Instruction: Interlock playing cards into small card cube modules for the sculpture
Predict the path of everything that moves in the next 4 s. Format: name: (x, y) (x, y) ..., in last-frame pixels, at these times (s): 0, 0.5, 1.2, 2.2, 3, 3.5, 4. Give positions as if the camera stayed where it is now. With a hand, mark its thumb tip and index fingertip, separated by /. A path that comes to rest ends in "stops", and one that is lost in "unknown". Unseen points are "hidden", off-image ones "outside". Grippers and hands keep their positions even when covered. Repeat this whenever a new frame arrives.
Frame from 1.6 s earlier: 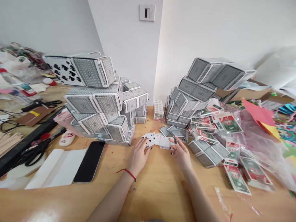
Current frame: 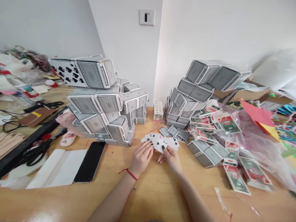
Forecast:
three of spades playing card: (160, 145) (158, 145) (156, 148) (155, 149) (158, 148) (157, 150) (155, 151)
ten of spades playing card: (152, 145) (156, 152) (155, 155) (155, 155) (157, 155) (156, 156) (154, 157)
right hand: (163, 147)/(161, 149) (162, 148)/(160, 152) (161, 148)/(162, 156) (159, 149)/(162, 156) (162, 149)/(166, 158) (160, 150)/(164, 159) (158, 151)/(162, 160)

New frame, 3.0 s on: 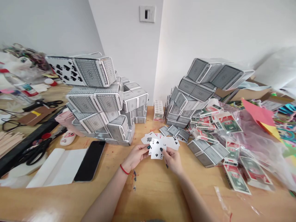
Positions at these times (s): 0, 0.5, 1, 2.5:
right hand: (162, 149)/(166, 158) (161, 150)/(164, 159) (159, 151)/(162, 160) (159, 151)/(159, 159)

